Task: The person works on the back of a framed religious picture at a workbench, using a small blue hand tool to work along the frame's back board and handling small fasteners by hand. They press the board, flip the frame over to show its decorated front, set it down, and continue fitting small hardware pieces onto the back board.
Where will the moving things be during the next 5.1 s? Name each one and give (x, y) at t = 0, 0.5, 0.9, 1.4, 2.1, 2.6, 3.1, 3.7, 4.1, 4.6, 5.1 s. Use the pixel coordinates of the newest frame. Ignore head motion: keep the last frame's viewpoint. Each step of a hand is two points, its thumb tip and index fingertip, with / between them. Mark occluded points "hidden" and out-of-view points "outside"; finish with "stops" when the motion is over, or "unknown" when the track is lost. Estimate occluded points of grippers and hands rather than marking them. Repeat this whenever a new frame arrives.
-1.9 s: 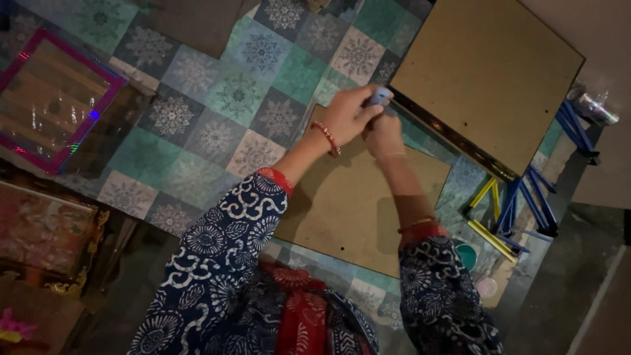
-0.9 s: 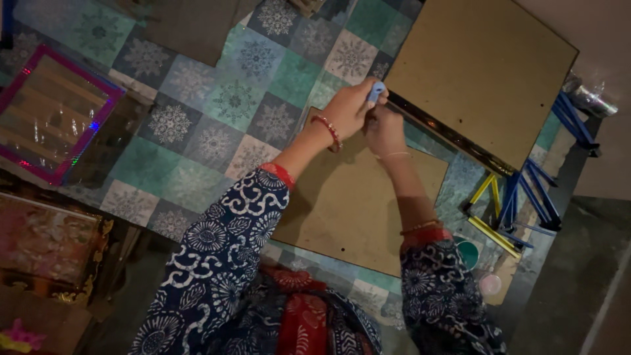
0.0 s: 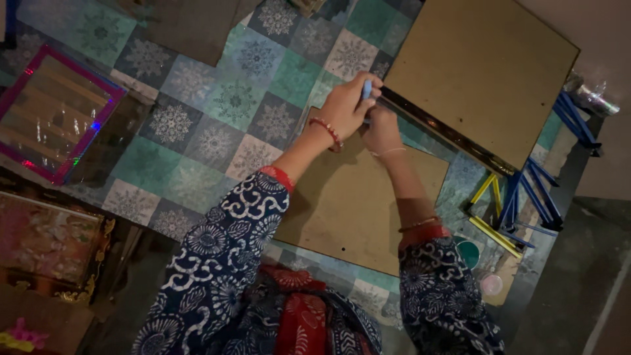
blue-handled knife: (367, 97) (362, 96) (365, 95) (366, 101) (370, 99) (358, 125) (362, 138) (354, 141) (349, 141) (346, 149) (338, 129)
left hand: (370, 100)/(374, 83) (370, 99)/(366, 88) (366, 100)/(373, 88) (371, 108)/(373, 93) (371, 108)/(376, 95) (313, 159)/(319, 138) (318, 162)/(319, 140) (319, 165)/(313, 135) (317, 164)/(312, 135) (315, 164)/(314, 139) (336, 154)/(341, 129)
right hand: (357, 122)/(360, 112) (351, 121)/(356, 119) (358, 116)/(361, 111) (354, 117)/(361, 116) (362, 102)/(355, 103) (331, 126)/(336, 123) (335, 132)/(336, 129) (330, 136)/(333, 133) (328, 136)/(331, 133) (324, 142)/(326, 138) (317, 146)/(318, 142)

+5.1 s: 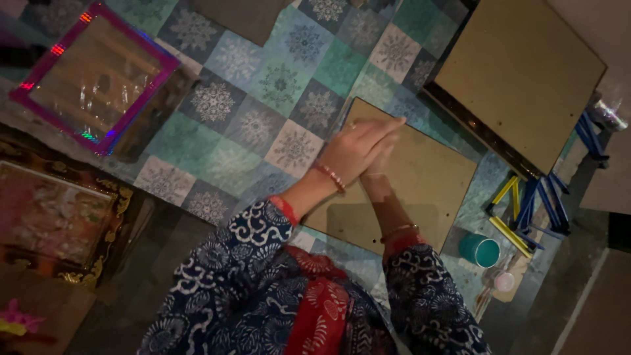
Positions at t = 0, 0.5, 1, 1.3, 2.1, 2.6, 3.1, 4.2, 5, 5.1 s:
blue-handled knife: (380, 120) (377, 98) (388, 101) (386, 102) (382, 99) (379, 97) (374, 98) (376, 92) (387, 109) (391, 123)
left hand: (387, 145)/(399, 120) (383, 102)/(388, 85) (391, 106)/(403, 93) (391, 102)/(406, 90) (373, 89)/(394, 70) (385, 105)/(393, 86) (375, 102)/(384, 87) (369, 99)/(383, 80) (380, 116)/(393, 96) (355, 127)/(364, 100)
right hand: (352, 135)/(352, 131) (359, 124)/(365, 116) (366, 117)/(368, 117) (364, 120)/(369, 112) (360, 118)/(362, 114) (358, 125)/(359, 116) (366, 116)/(367, 110) (361, 110)/(365, 111) (373, 108)/(370, 107) (369, 115)/(373, 117)

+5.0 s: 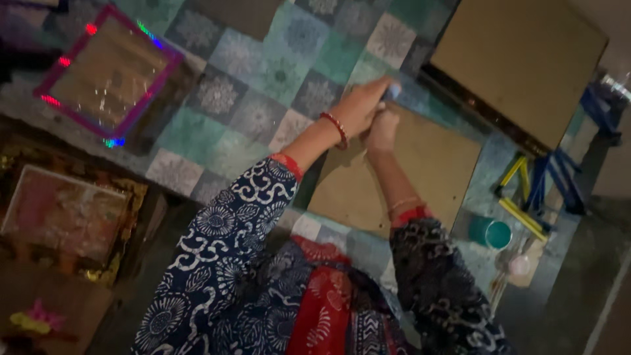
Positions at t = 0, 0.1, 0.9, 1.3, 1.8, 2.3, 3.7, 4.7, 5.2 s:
blue-handled knife: (388, 97) (394, 112) (365, 193) (371, 192) (362, 184) (356, 184) (347, 148) (359, 159) (356, 160)
left hand: (381, 103)/(392, 82) (358, 116)/(365, 88) (322, 205)/(324, 181) (321, 205)/(321, 180) (315, 202)/(315, 178) (313, 202)/(315, 183) (355, 161)/(352, 145) (353, 169)/(356, 151) (348, 168)/(352, 154)
right hand: (375, 98)/(372, 98) (371, 105)/(376, 107) (341, 187)/(342, 181) (341, 184)/(342, 178) (334, 177)/(334, 170) (327, 179)/(327, 173) (327, 170)/(332, 165) (347, 161)/(360, 157) (348, 169)/(358, 163)

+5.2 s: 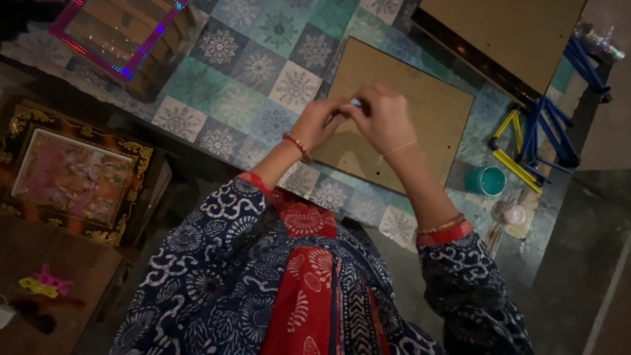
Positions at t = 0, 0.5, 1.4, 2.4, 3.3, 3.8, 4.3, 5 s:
blue-handled knife: (353, 104) (352, 106) (341, 108) (335, 112) (338, 103) (340, 101) (336, 97) (349, 106)
left hand: (346, 116)/(350, 102) (342, 119)/(347, 102) (335, 115)/(338, 106) (341, 121)/(340, 110) (335, 110)/(343, 99) (338, 109)/(349, 98) (336, 106)/(344, 92) (355, 115)/(355, 100)
right hand: (345, 108)/(355, 102) (343, 103)/(349, 97) (340, 132)/(329, 121) (326, 134)/(326, 123) (330, 126)/(330, 123) (330, 128)/(331, 123) (328, 133)/(331, 124) (337, 128)/(337, 121)

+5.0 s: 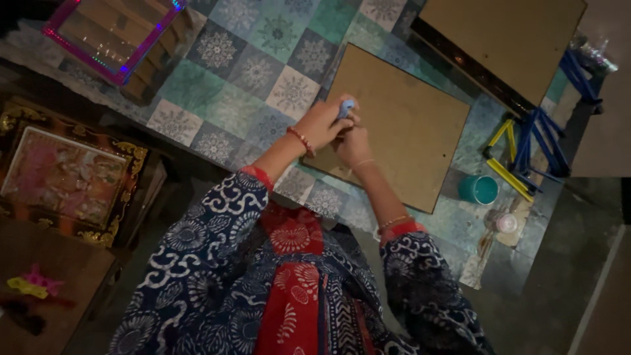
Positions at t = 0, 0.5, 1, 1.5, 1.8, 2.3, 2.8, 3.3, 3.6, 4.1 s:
blue-handled knife: (345, 110) (334, 103) (338, 110) (328, 106) (327, 109) (370, 123) (400, 179) (383, 177) stops
left hand: (351, 121)/(351, 106) (331, 114)/(340, 104) (343, 120)/(347, 106) (319, 109)/(323, 97) (326, 131)/(318, 106) (361, 136)/(363, 118) (331, 194)/(338, 169) stops
right hand: (332, 132)/(333, 125) (330, 130)/(326, 124) (322, 135)/(329, 130) (315, 128)/(321, 128) (324, 126)/(320, 124) (349, 154)/(352, 147) (364, 177)/(370, 173) (352, 172)/(357, 168) stops

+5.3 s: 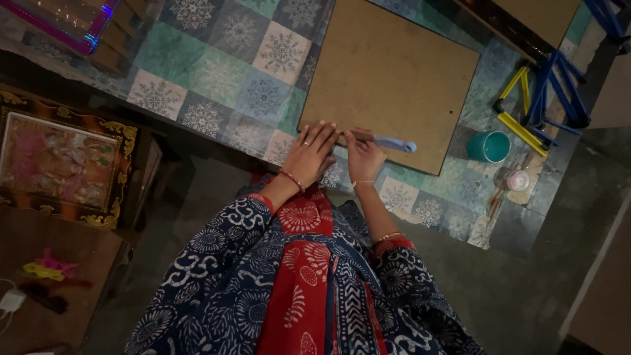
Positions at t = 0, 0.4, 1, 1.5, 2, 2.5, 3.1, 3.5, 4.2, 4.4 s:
blue-handled knife: (379, 141) (372, 144) (373, 119) (360, 113) (364, 115) (362, 100) (356, 105) (360, 102) (355, 97) (367, 113)
left hand: (333, 157)/(337, 131) (334, 156)/(338, 131) (372, 124)/(383, 106) (361, 122)/(369, 107) (370, 123)/(378, 103) (364, 110)/(362, 92) (366, 114)/(367, 98) (362, 110)/(371, 93) (356, 106)/(357, 95) (369, 121)/(374, 110)
right hand: (348, 133)/(352, 129) (344, 134)/(347, 132) (348, 129)/(353, 126) (346, 136)/(347, 127) (346, 127)/(347, 120) (344, 131)/(350, 124) (344, 122)/(350, 110) (354, 121)/(355, 114) (350, 120)/(350, 117) (349, 132)/(353, 127)

